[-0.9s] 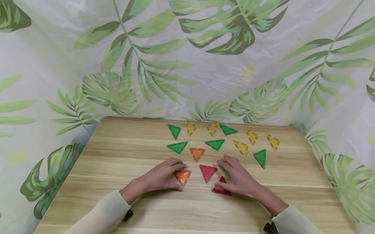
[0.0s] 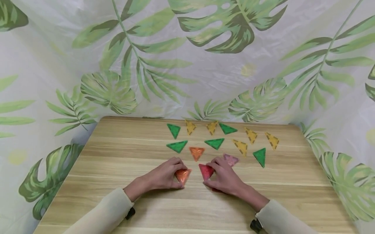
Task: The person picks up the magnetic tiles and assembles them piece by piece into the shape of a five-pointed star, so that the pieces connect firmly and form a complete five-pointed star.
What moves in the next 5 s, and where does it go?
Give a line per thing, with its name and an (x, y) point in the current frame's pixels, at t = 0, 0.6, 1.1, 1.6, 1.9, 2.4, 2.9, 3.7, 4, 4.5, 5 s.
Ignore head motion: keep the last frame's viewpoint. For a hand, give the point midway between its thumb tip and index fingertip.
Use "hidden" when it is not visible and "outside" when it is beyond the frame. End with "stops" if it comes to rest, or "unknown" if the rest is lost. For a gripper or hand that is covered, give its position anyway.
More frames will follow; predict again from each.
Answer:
red triangular magnetic tile: (206, 171) (198, 174) (193, 173) (190, 175) (190, 176) (190, 177) (190, 176) (190, 176) (190, 177) stops
red triangular magnetic tile: (216, 189) (216, 189) (216, 189) (216, 189) (216, 189) (216, 189) (221, 187) (221, 184) (218, 181) (211, 179) (206, 180)
right hand: (198, 173) (190, 176) (185, 176) (183, 177) (187, 175) (205, 175) (214, 185) (215, 183) (212, 179) (204, 176) (199, 176)

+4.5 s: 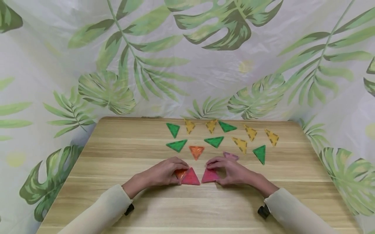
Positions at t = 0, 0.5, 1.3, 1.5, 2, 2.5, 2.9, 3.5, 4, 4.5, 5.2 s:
orange triangular magnetic tile: (181, 174) (181, 173) (181, 174) (181, 173) (181, 173) (183, 171) (183, 170) (184, 169) (185, 168) (187, 167) (188, 164)
red triangular magnetic tile: (210, 176) (205, 177) (202, 174) (202, 174) (201, 174) (200, 174) (200, 174) (200, 175) (200, 177) (201, 179) (197, 181)
pink triangular magnetic tile: (231, 157) (231, 157) (231, 157) (231, 157) (231, 157) (230, 158) (230, 158) (219, 162) (210, 168) (206, 173) (206, 176)
right hand: (205, 175) (199, 174) (195, 173) (197, 171) (214, 161) (221, 160) (220, 160) (210, 164) (203, 170) (200, 175) (197, 171)

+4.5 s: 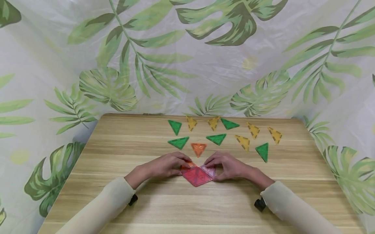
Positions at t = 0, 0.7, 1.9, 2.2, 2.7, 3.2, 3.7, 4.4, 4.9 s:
orange triangular magnetic tile: (189, 164) (190, 162) (191, 162) (191, 162) (191, 163) (191, 163) (192, 162) (192, 163) (178, 163)
red triangular magnetic tile: (191, 176) (190, 175) (189, 174) (190, 174) (190, 174) (190, 174) (191, 174) (190, 174) (176, 175)
red triangular magnetic tile: (203, 177) (199, 180) (198, 181) (198, 181) (199, 182) (199, 181) (199, 181) (198, 181) (185, 181)
pink triangular magnetic tile: (209, 172) (208, 175) (209, 176) (209, 176) (209, 176) (209, 177) (209, 177) (207, 176) (194, 176)
orange triangular magnetic tile: (199, 149) (199, 149) (198, 149) (199, 149) (202, 155) (200, 158) (199, 159) (200, 158) (186, 158)
left hand: (180, 170) (179, 169) (182, 173) (182, 173) (183, 173) (183, 173) (184, 172) (186, 171) (172, 170)
right hand: (202, 173) (199, 169) (192, 150) (192, 151) (196, 156) (193, 160) (197, 163) (201, 178) (188, 177)

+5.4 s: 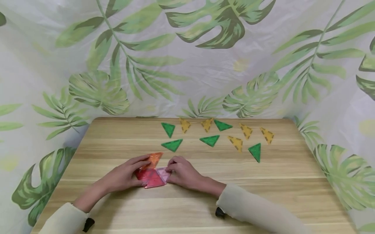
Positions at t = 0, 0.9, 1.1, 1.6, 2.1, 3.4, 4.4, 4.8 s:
orange triangular magnetic tile: (147, 164) (115, 159) (110, 159) (106, 160) hidden (102, 161) stops
red triangular magnetic tile: (145, 175) (115, 171) (109, 171) (104, 172) (100, 173) stops
red triangular magnetic tile: (155, 180) (124, 175) (118, 175) (113, 176) (110, 173) stops
pink triangular magnetic tile: (163, 174) (133, 167) (127, 168) (122, 169) stops
orange triangular magnetic tile: (156, 158) (125, 153) (120, 153) (115, 154) stops
green triangular magnetic tile: (172, 144) (172, 144) (172, 144) (172, 144) (172, 144) (173, 144) (176, 154) (176, 155)
green triangular magnetic tile: (210, 140) (210, 140) (210, 140) (210, 140) (210, 140) (210, 140) (210, 149) (211, 151)
left hand: (143, 171) (113, 168) (108, 168) (103, 168) (124, 156) (166, 147) (170, 155) (171, 155)
right hand: (160, 175) (131, 168) (125, 169) (121, 169) (139, 164) (203, 140) (203, 147) (203, 148)

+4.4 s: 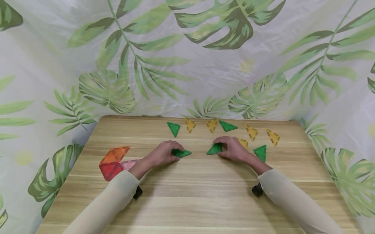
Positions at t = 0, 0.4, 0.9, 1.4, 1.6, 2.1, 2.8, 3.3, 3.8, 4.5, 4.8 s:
green triangular magnetic tile: (181, 153) (181, 155) (181, 154) (182, 155) (182, 155) (184, 155) (185, 156) (184, 156) (171, 157) (158, 156) (157, 156)
green triangular magnetic tile: (215, 150) (216, 151) (215, 151) (215, 151) (215, 151) (206, 154) (193, 156) (193, 156) (179, 157) (166, 156) (166, 155)
left hand: (175, 155) (176, 154) (173, 153) (175, 152) (175, 152) (176, 154) (176, 154) (176, 154) (163, 155) (151, 153) (156, 143)
right hand: (208, 147) (208, 148) (206, 149) (204, 149) (204, 149) (194, 153) (183, 155) (182, 158) (171, 156) (160, 155) (169, 152)

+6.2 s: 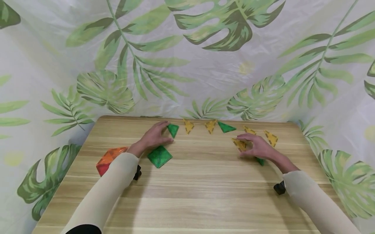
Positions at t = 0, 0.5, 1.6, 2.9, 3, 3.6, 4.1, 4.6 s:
green triangular magnetic tile: (173, 129) (173, 130) (172, 132) (189, 153) (190, 156) (193, 159) (192, 162) (193, 163)
yellow triangular magnetic tile: (240, 145) (240, 146) (238, 147) (231, 151) (230, 152) (227, 155) stops
left hand: (165, 131) (165, 131) (168, 133) (184, 154) (186, 157) (189, 160) stops
right hand: (230, 146) (231, 147) (230, 149) (224, 154) (223, 154) (220, 157) stops

